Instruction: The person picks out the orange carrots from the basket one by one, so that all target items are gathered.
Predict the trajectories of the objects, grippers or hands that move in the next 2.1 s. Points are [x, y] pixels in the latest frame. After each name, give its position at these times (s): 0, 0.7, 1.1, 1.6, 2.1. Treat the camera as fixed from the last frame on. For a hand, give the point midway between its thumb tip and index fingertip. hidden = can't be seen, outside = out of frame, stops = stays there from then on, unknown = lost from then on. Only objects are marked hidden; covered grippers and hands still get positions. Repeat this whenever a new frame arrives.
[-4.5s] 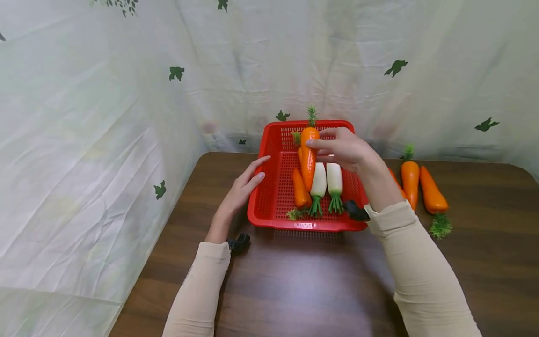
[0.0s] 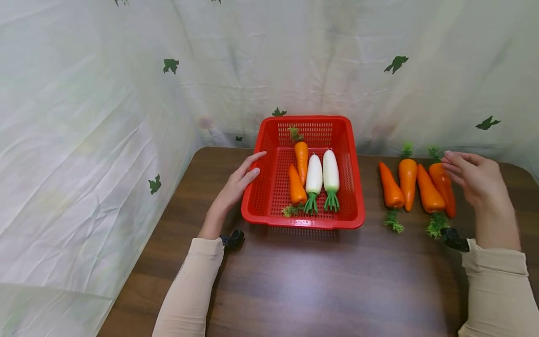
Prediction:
right hand: [436, 153] [391, 138] [367, 139] [347, 131] [307, 137]

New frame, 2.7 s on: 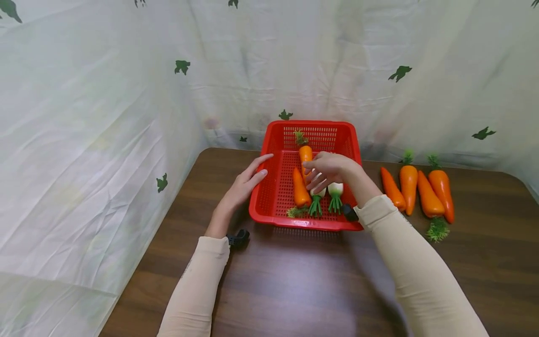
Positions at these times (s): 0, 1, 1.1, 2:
short orange toy carrot: [301, 190] [277, 189] [276, 188] [283, 173]
right hand: [296, 169] [271, 178] [268, 177] [273, 166]

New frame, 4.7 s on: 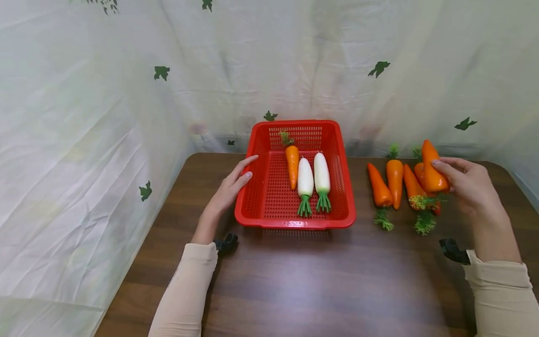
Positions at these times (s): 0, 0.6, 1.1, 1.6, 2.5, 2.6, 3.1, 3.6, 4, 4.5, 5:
short orange toy carrot: hidden hidden hidden [448, 193] [435, 193] stops

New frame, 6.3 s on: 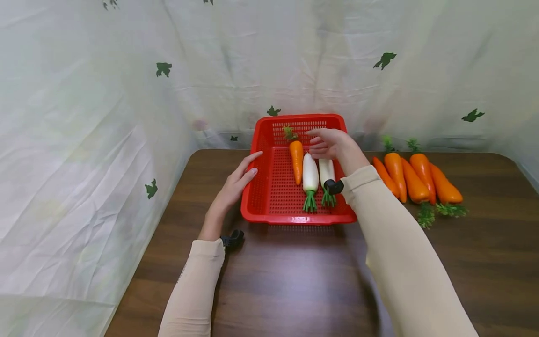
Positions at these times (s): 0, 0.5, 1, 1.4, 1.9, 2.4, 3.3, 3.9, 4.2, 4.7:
slender orange toy carrot: [296, 160] [288, 163] [277, 166] [272, 166] [268, 165] [273, 163] [318, 152] [346, 163] [353, 162] [364, 162]
white toy radish: [310, 173] [301, 176] [297, 181] [291, 183] stops
right hand: [301, 137] [288, 141] [276, 148] [269, 148] [263, 151] [265, 152] [312, 137] [343, 143] [350, 141] [362, 143]

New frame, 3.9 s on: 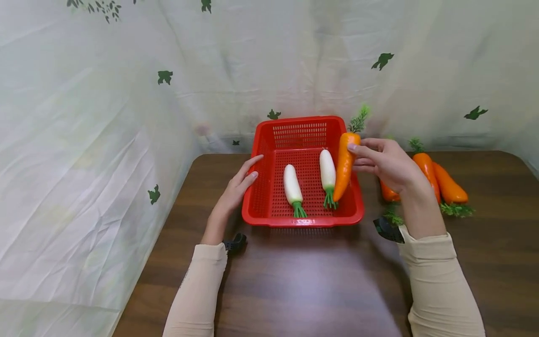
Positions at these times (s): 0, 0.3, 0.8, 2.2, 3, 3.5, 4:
slender orange toy carrot: [345, 164] [352, 162] [364, 163] [466, 163] [459, 171] [455, 176] [453, 175]
right hand: [342, 144] [350, 142] [361, 143] [454, 146] unknown

